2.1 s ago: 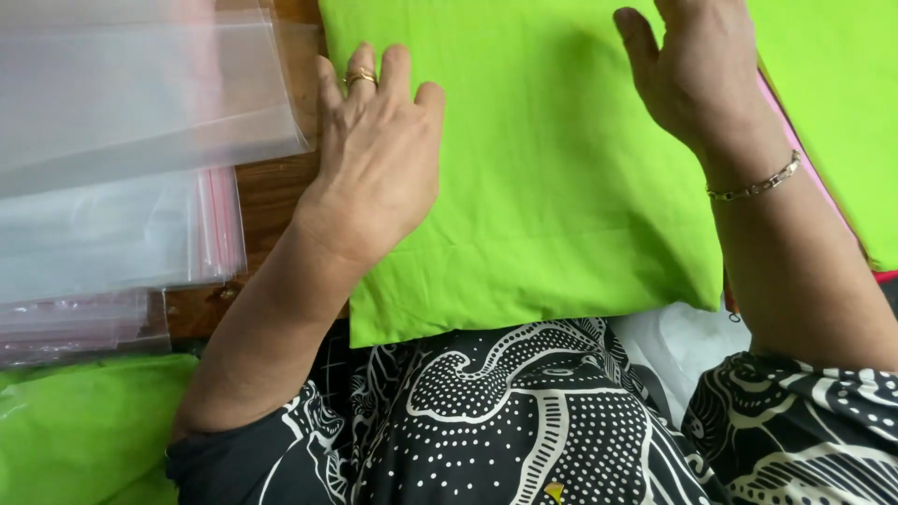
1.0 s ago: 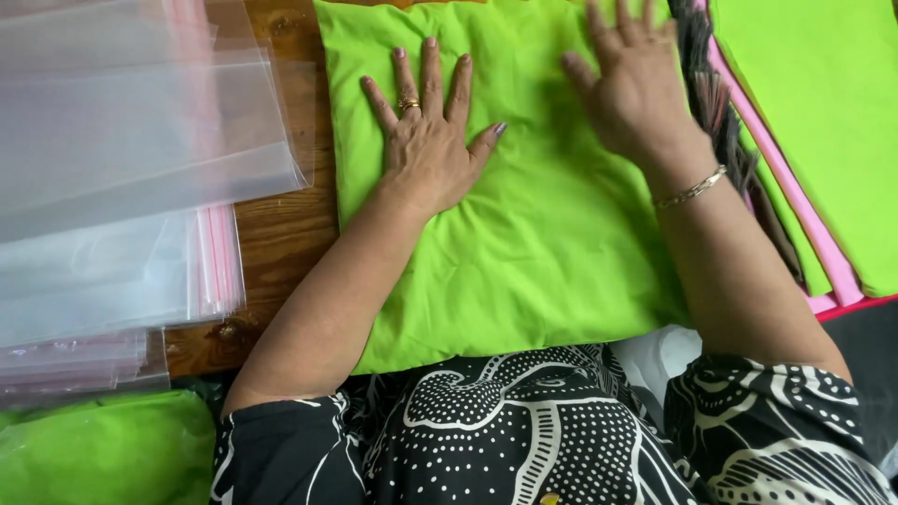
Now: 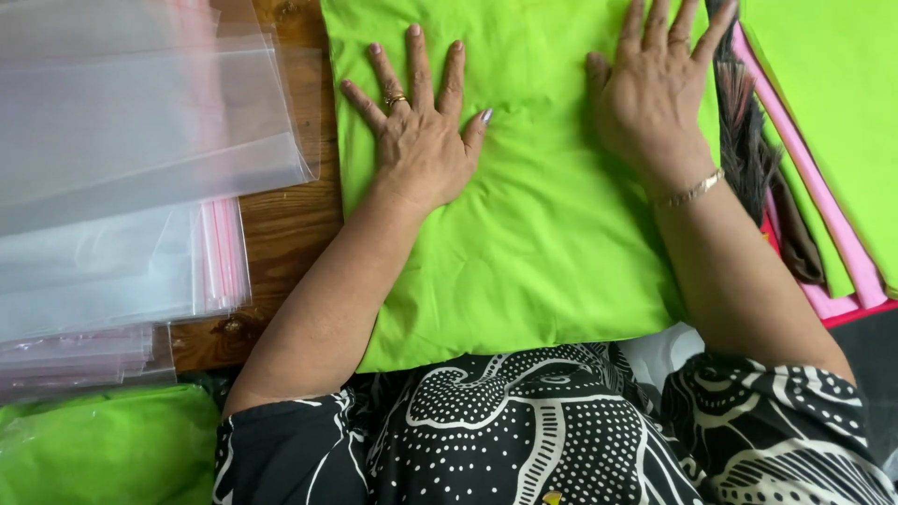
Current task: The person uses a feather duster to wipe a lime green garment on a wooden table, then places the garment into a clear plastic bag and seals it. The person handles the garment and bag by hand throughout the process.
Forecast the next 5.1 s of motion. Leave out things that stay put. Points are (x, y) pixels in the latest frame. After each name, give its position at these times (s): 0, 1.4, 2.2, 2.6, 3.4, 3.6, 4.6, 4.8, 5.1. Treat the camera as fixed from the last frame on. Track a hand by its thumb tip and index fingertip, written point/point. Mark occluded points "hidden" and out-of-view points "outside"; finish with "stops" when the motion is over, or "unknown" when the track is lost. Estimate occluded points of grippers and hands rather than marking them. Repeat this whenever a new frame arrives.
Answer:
lime green cushion: (519, 168) (537, 173) (531, 165) stops
feather duster with orange handle: (739, 119) (739, 119) (714, 114) outside (626, 114) (590, 130) (585, 129) (727, 88) (573, 191)
left hand: (489, 108)/(454, 38) (633, 232)/(597, 129) (538, 210)/(504, 122) (588, 213)/(557, 120) (582, 250)/(558, 146) (578, 254)/(555, 142) (565, 207)/(507, 113) (560, 203)/(506, 115) (554, 227)/(484, 115)
right hand: (576, 56)/outside (572, 206)/(592, 138) (717, 145)/(738, 136) (883, 114)/(894, 63) (707, 178)/(673, 127) (644, 145)/(625, 122) (637, 161)/(629, 127) (768, 123)/(753, 92) (659, 220)/(635, 178)

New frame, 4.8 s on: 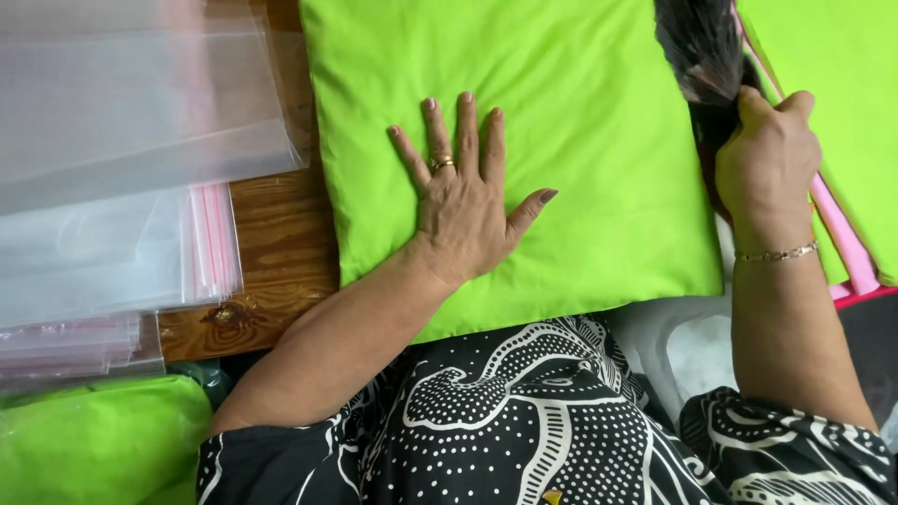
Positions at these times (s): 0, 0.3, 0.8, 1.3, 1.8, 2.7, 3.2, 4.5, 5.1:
feather duster with orange handle: (711, 81) (563, 180) (707, 126) (729, 95) (592, 33) (566, 195) (602, 205) (628, 109) (678, 79)
left hand: (550, 192)/(497, 106) (544, 212)/(474, 100) (546, 198)/(488, 96) (546, 193)/(480, 95) (558, 222)/(509, 110) (527, 181)/(508, 160) (523, 220)/(454, 98) (557, 199)/(516, 115) (505, 162)/(499, 162)
right hand: (751, 116)/(737, 87) (648, 209)/(623, 167) (726, 174)/(726, 129) (748, 128)/(743, 88) (622, 36)/(598, 28) (641, 220)/(621, 181) (671, 253)/(652, 209) (680, 128)/(673, 95) (663, 121)/(679, 89)

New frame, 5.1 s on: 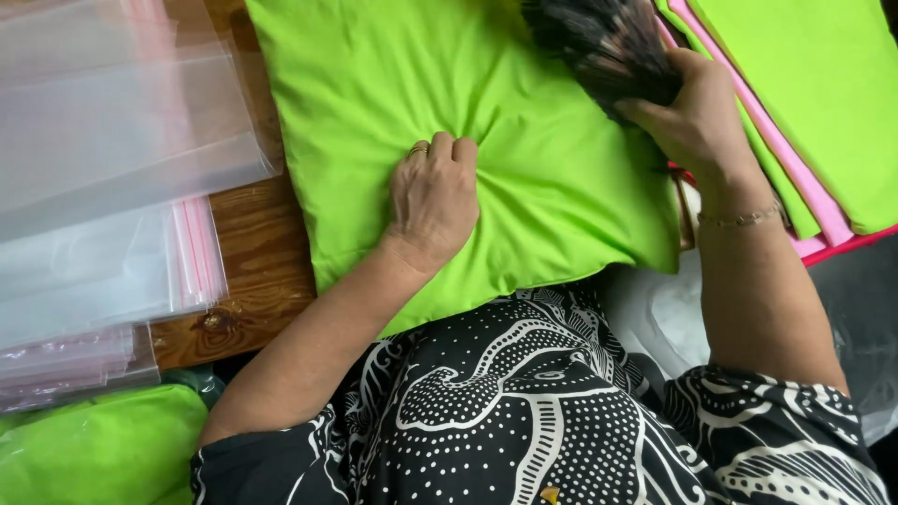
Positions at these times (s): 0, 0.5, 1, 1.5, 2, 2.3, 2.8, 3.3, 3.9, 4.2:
lime green cushion: (463, 140) (497, 164) (491, 167) (491, 167) (483, 147) (475, 162) stops
feather duster with orange handle: (624, 63) (593, 125) (491, 39) (570, 25) (663, 75) (585, 131) (543, 147) (613, 101) (544, 159) (678, 103)
left hand: (469, 159)/(464, 160) (544, 210)/(508, 131) (538, 211)/(509, 132) (540, 210)/(511, 128) (525, 180)/(482, 109) (492, 122)/(449, 61) (478, 127)/(448, 104) (475, 136)/(434, 83) (467, 138)/(437, 97) (481, 136)/(439, 73)
right hand: (621, 107)/(633, 74) (646, 150)/(640, 120) (538, 39)/(518, 18) (606, 27)/(593, 25) (694, 104)/(687, 70) (645, 147)/(630, 122) (601, 146)/(587, 119) (666, 147)/(651, 101) (626, 189)/(599, 151) (715, 144)/(713, 107)

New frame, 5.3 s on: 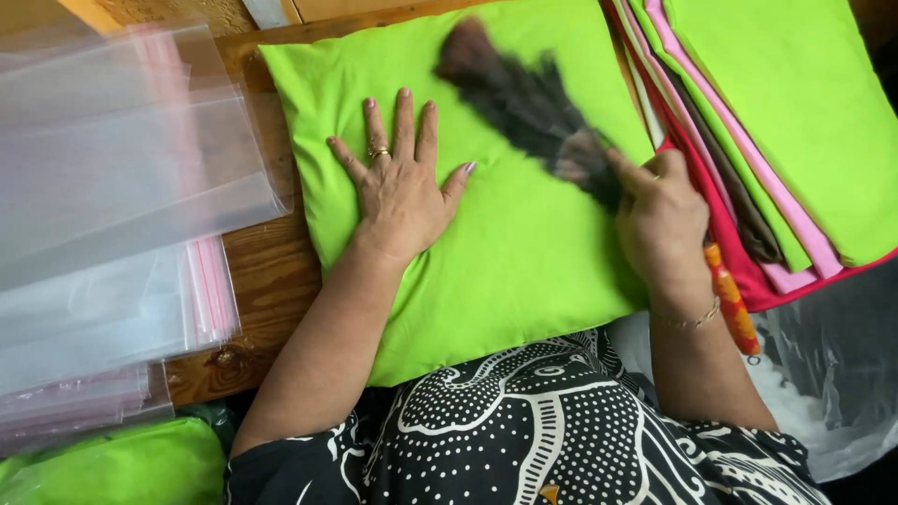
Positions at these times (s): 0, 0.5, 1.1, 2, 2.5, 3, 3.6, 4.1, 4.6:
feather duster with orange handle: (578, 154) (527, 176) (572, 145) (533, 164) (647, 95) (639, 119) stops
clear plastic bag: (129, 177) (129, 177) (129, 177) (129, 177) (129, 177) (129, 177) (129, 177) (75, 191) (74, 193)
left hand: (470, 167)/(427, 109) (461, 164)/(437, 125) (471, 166)/(431, 104) (474, 166)/(438, 126) (474, 165)/(432, 101) (449, 154)/(423, 99) (453, 215)/(428, 155) (282, 209)/(269, 156) (207, 128)/(212, 120)
right hand: (630, 185)/(612, 156) (589, 203)/(562, 175) (628, 178)/(611, 146) (616, 197)/(589, 154) (658, 138)/(646, 110) (519, 186)/(542, 122) (501, 188)/(528, 118) (479, 216)/(475, 140) (431, 201)/(417, 151)

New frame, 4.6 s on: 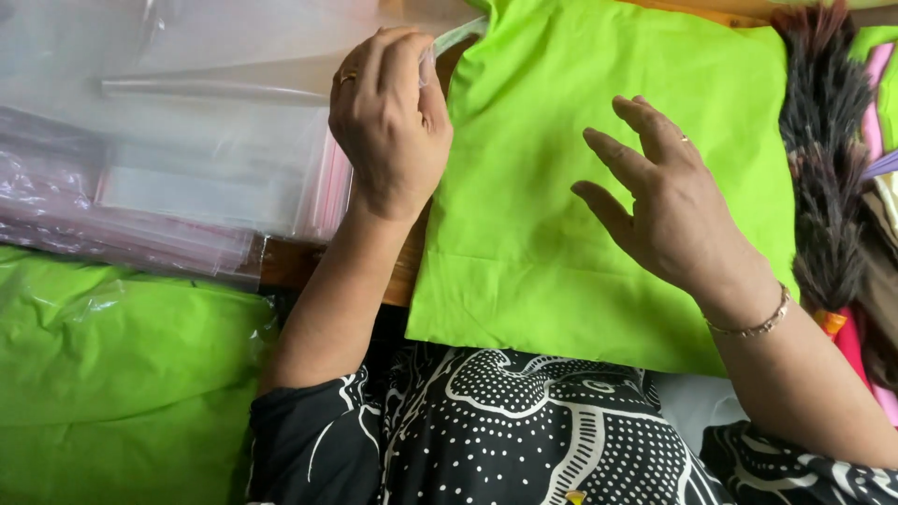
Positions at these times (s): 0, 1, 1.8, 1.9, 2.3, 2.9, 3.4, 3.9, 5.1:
clear plastic bag: (274, 70) (318, 92) (624, 53) (648, 59) (605, 165) (714, 200) (737, 203) (778, 157) (395, 110)
left hand: (418, 48)/(425, 42) (508, 152)/(472, 85) (387, 126)/(366, 80) (417, 121)/(381, 54) (560, 117)/(554, 77) (654, 211)/(651, 133) (642, 166)/(666, 139) (579, 123)/(607, 75) (547, 138)/(519, 101)
right hand: (581, 190)/(589, 136) (476, 58)/(469, 55) (804, 36)/(848, 16) (819, 55)/(844, 49) (534, 320)/(529, 312) (654, 184)/(670, 124) (691, 167)/(717, 135) (772, 100)/(793, 84) (493, 97)/outside

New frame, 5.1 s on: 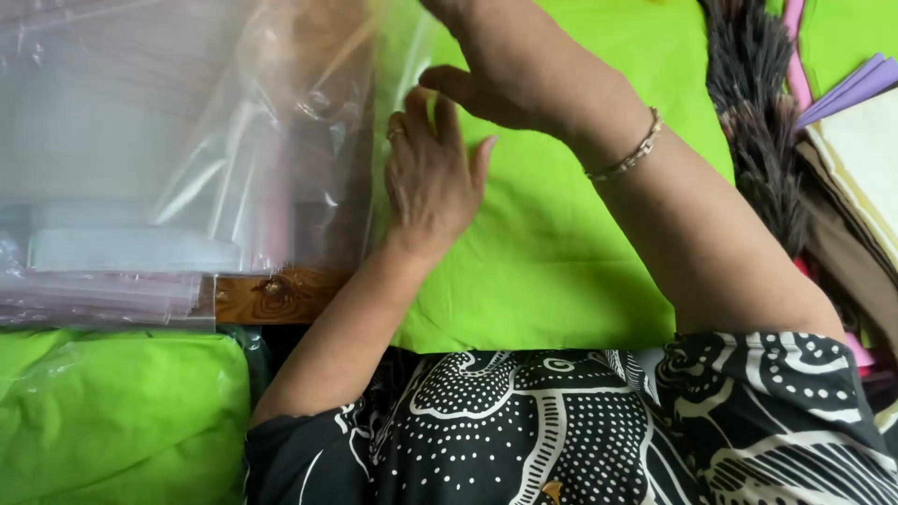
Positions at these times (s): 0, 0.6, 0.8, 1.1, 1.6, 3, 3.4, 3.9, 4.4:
clear plastic bag: (295, 133) (272, 125) (279, 119) (285, 110) (251, 102) (456, 118) (443, 115) (424, 114) (432, 101)
left hand: (485, 134)/(451, 100) (405, 132)/(378, 84) (378, 128)/(368, 99) (379, 88)/(382, 68) (356, 90)/(324, 52) (606, 155)/(554, 87) (594, 170)/(547, 87) (544, 109)/(540, 107) (406, 36)/(413, 24)
right hand: (422, 101)/outside (487, 112)/(478, 64) (487, 116)/(480, 70) (482, 72)/(475, 53) (376, 85)/(381, 79) (584, 83)/(639, 34) (577, 75)/(596, 78) (559, 68)/(560, 84) (560, 102)/(562, 114)

